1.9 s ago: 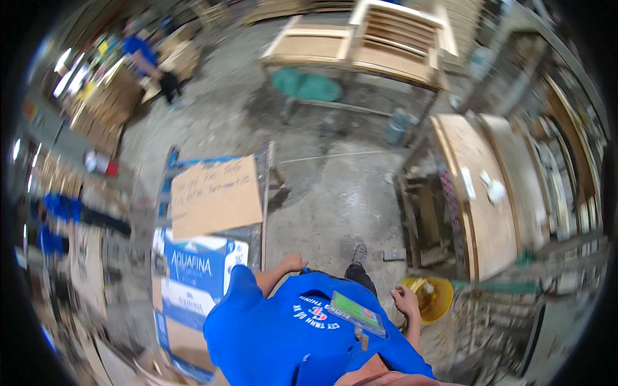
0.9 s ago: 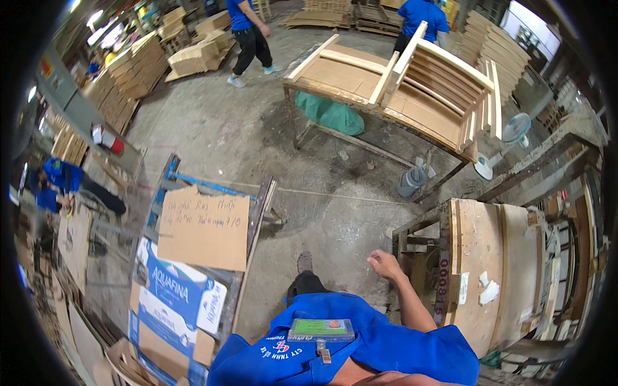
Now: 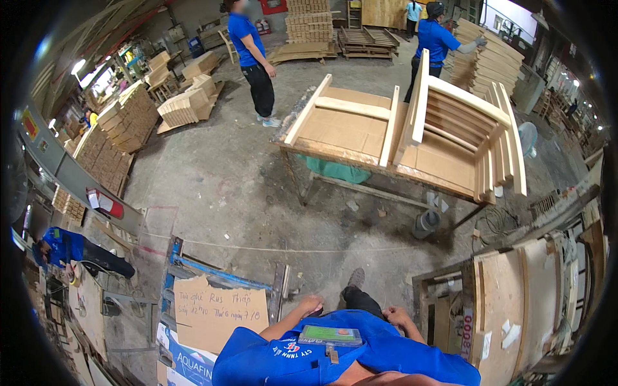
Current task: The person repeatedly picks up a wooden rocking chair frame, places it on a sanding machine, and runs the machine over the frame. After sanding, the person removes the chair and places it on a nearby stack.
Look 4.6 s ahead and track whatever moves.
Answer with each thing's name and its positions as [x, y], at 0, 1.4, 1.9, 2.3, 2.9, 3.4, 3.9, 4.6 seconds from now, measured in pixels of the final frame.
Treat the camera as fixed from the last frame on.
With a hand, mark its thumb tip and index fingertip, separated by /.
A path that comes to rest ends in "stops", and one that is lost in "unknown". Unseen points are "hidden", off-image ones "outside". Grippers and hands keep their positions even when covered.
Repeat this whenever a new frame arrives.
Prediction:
H-shaped light wooden chair frame: [353, 108] [349, 99] [346, 103] [344, 115] stops
left hand: [326, 296]/[327, 303] [299, 133]/[291, 135] [290, 145]/[282, 145] [295, 149]/[286, 154] [298, 144]/[293, 153] stops
right hand: [381, 312]/[385, 315] [382, 165]/[384, 168] [377, 179]/[382, 183] [378, 181]/[384, 187] [379, 178]/[385, 181] stops

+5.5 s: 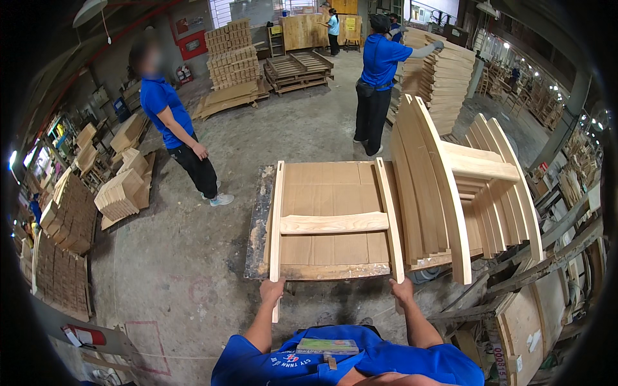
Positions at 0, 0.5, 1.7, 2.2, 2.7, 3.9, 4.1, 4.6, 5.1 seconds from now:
H-shaped light wooden chair frame: [334, 224] [336, 224] [331, 225] [330, 224] [330, 232] [491, 332] [492, 353] [497, 374] [507, 358]
left hand: [284, 276]/[281, 286] [286, 275]/[283, 286] [283, 277]/[278, 286] [282, 278]/[278, 289] [278, 286]/[277, 299] [401, 360]/[392, 349] [420, 366]/[411, 355] [454, 366]/[443, 357] [471, 359]/[459, 354]
right hand: [389, 279]/[393, 277] [391, 280]/[395, 278] [387, 280]/[391, 280] [387, 280]/[391, 280] [390, 293]/[397, 292] outside outside outside outside

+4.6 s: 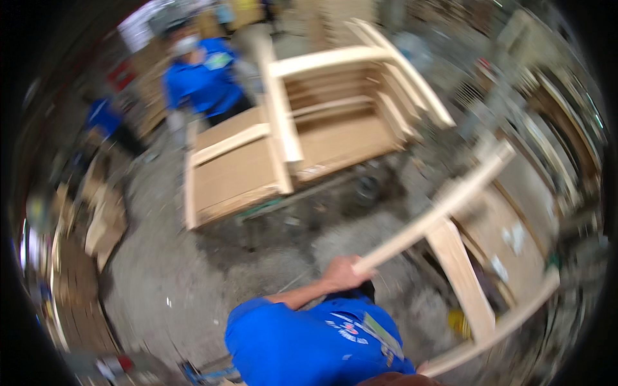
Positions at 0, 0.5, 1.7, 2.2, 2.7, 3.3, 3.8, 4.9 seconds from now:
H-shaped light wooden chair frame: [464, 280] [475, 257] [499, 254] [499, 256] [498, 256] [492, 255] [490, 252] [490, 250]
left hand: [374, 275]/[360, 266] [400, 263]/[385, 260] [442, 278]/[429, 271] [442, 276]/[430, 268] [438, 278]/[425, 272] [431, 272]/[420, 269] [429, 268]/[418, 266] [485, 270]/[496, 244]
right hand: [426, 359]/[424, 360] [455, 348]/[447, 354] [489, 326]/[491, 326] [489, 329]/[490, 328] [489, 331]/[488, 334] [481, 333]/[482, 335] [479, 331]/[480, 333] [484, 327]/[488, 323]

